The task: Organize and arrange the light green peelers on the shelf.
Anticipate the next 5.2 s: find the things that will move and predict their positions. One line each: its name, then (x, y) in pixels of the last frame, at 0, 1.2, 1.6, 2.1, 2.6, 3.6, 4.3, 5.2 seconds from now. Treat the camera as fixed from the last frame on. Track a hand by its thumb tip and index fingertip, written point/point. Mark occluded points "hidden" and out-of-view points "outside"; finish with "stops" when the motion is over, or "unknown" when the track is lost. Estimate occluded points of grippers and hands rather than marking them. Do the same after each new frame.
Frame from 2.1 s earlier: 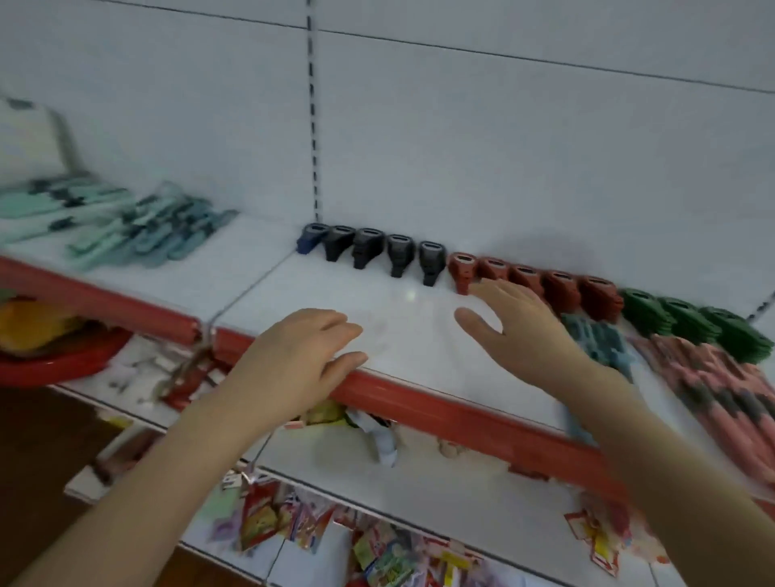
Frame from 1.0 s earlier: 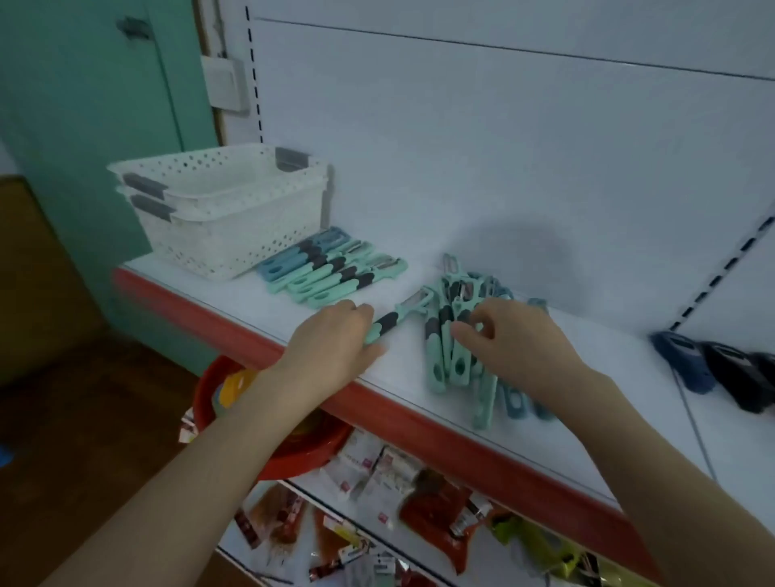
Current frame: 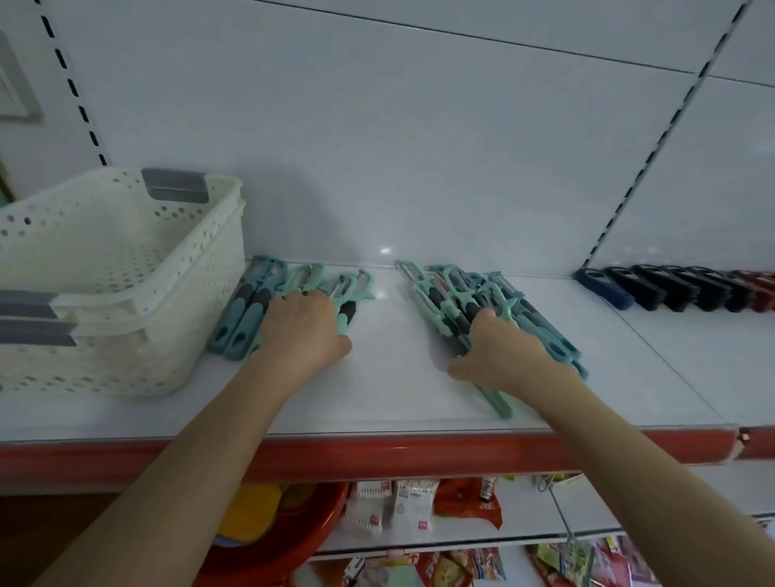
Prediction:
bunch of light green peelers: (327, 303) (303, 292) (332, 299) (377, 272) (369, 284) (318, 291) (387, 288) outside
left hand: (339, 330)/(319, 318) (296, 319)/(282, 317) (317, 327)/(309, 314) (391, 308)/(374, 271) (395, 317)/(371, 276) (352, 326)/(329, 288) (425, 295)/(412, 277) outside
right hand: (454, 359)/(476, 338) (482, 329)/(486, 342) (495, 319)/(506, 323) (390, 311)/(390, 291) (359, 350)/(382, 322) (348, 345)/(345, 315) (447, 307)/(441, 299) outside

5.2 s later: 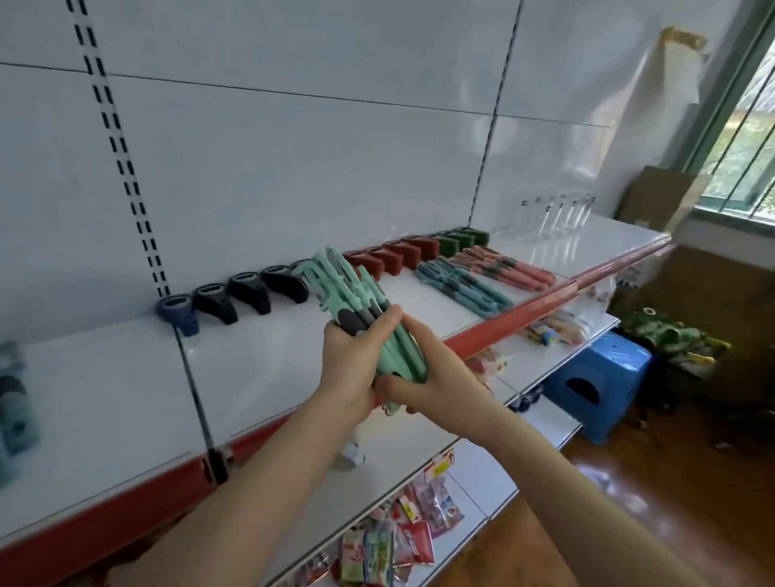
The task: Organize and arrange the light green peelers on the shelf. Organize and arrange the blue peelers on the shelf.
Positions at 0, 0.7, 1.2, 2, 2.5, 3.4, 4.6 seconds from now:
bunch of light green peelers: (363, 317) (406, 295) (411, 301) (401, 310) (399, 311) (393, 309) (341, 312)
left hand: (396, 308)/(381, 310) (416, 288)/(418, 296) (413, 295)/(403, 296) (400, 298)/(394, 305) (413, 309)/(392, 307) (410, 308)/(384, 295) outside
right hand: (376, 378)/(378, 310) (426, 309)/(423, 297) (433, 306)/(434, 294) (438, 313)/(422, 294) (445, 323)/(429, 307) (432, 326)/(409, 304) outside

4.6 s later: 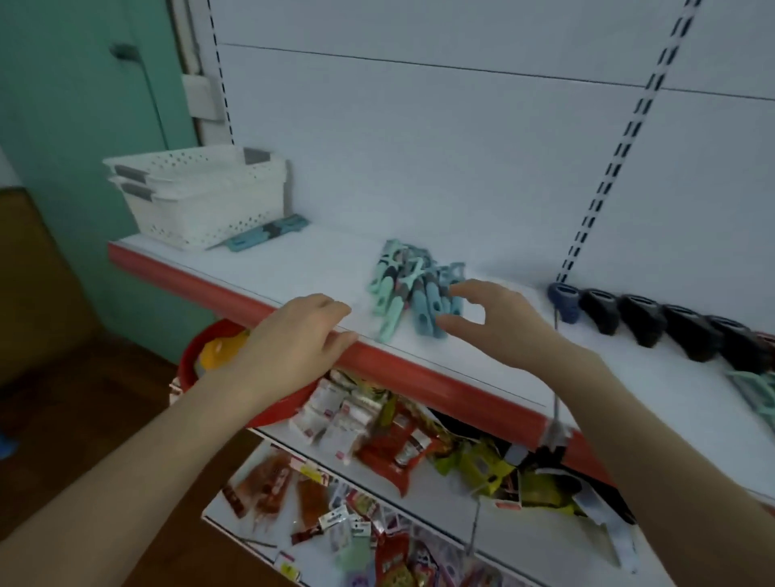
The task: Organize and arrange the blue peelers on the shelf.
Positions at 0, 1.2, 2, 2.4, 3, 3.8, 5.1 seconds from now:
bunch of light green peelers: (757, 393) (757, 393) (757, 393) (757, 393) (757, 393) (757, 393) outside
pair of light green peelers: (392, 300) (331, 247) (394, 254) (638, 358) outside outside outside
light green peeler: (383, 269) (362, 245) (440, 232) outside outside outside outside
pink peeler: hidden (364, 273) (457, 259) outside outside outside hidden
left hand: (360, 332)/(346, 315) (332, 253)/(319, 250) (398, 256)/(393, 250) (661, 371)/(647, 353) outside outside outside
right hand: (434, 313)/(443, 282) (368, 272)/(378, 285) (456, 268)/(456, 293) outside outside outside outside

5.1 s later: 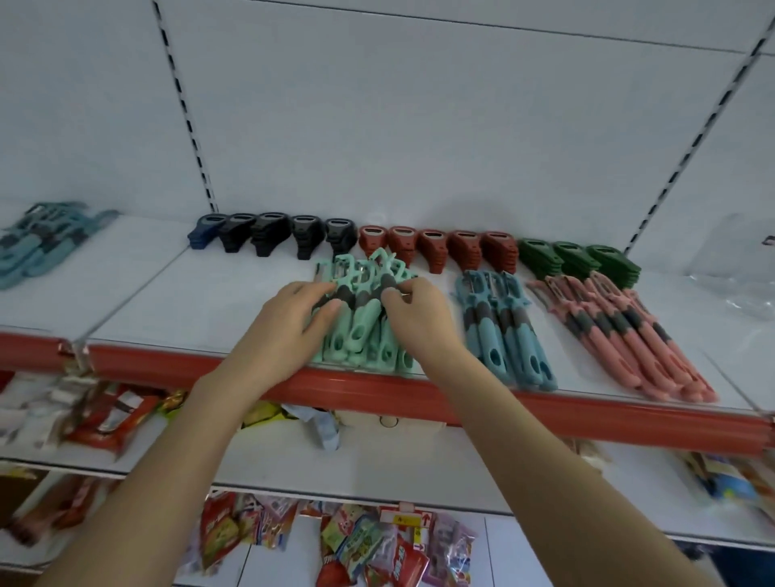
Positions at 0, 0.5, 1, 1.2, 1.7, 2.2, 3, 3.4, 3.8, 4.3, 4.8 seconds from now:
bunch of light green peelers: (363, 317) (361, 309) (360, 306) (361, 307) (358, 290) stops
bunch of blue peelers: (46, 240) (46, 240) (46, 240) (46, 240) (46, 240) (46, 240) (24, 239) (11, 238) (22, 240) (79, 233) (4, 219)
left hand: (338, 300)/(336, 277) (372, 360)/(368, 282) (341, 356)/(345, 300) (336, 362)/(345, 309) (278, 335)/(289, 291) outside outside outside outside outside outside
right hand: (390, 288)/(392, 304) (370, 302)/(359, 310) (347, 329)/(362, 289) (352, 340)/(357, 306) (345, 291)/(348, 272) outside outside/(5, 233) outside outside (39, 250)/(59, 246) outside

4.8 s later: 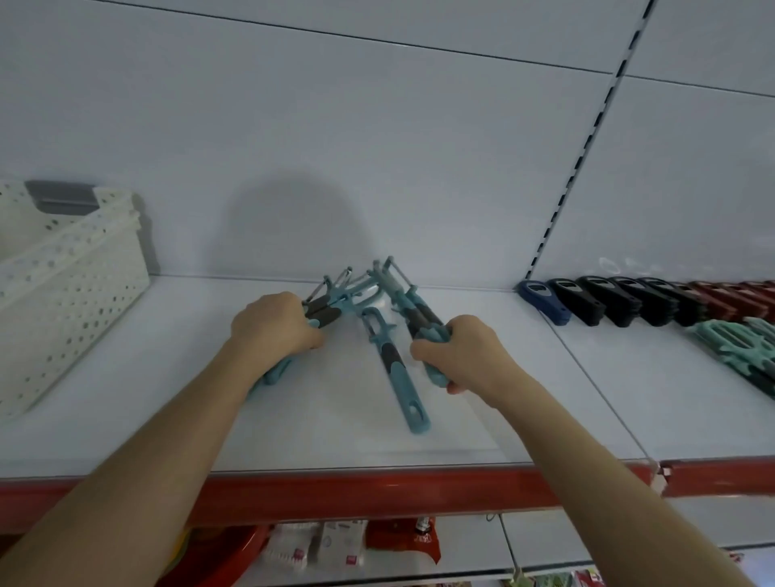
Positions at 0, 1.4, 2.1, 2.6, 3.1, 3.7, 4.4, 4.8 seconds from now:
bunch of blue peelers: (415, 317) (378, 298) (388, 311) (379, 312) (390, 305) (383, 312) (543, 365) outside
left hand: (314, 335)/(298, 329) (417, 343)/(389, 289) (427, 338)/(407, 293) (440, 352)/(398, 295) (423, 309)/(413, 283) (419, 319)/(402, 283) (600, 354)/(596, 335) outside
right hand: (412, 347)/(428, 354) (375, 347)/(378, 318) (398, 339)/(389, 308) (387, 351)/(375, 316) (378, 356)/(389, 305) (360, 376)/(386, 320) (542, 405)/(565, 372) outside

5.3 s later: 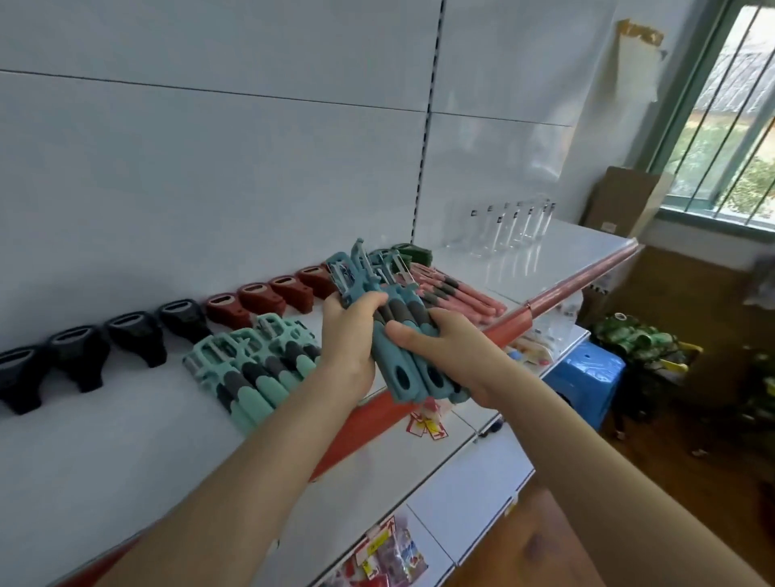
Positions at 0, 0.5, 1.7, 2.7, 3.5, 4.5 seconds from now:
left hand: (381, 295)/(374, 291) (374, 296)/(359, 293) (383, 317)/(354, 314) (410, 343)/(365, 317) (414, 367)/(371, 317) (403, 363)/(376, 319)
right hand: (381, 322)/(390, 334) (390, 303)/(392, 305) (414, 300)/(402, 298) (432, 335)/(391, 300) (426, 351)/(391, 308) (418, 348)/(393, 332)

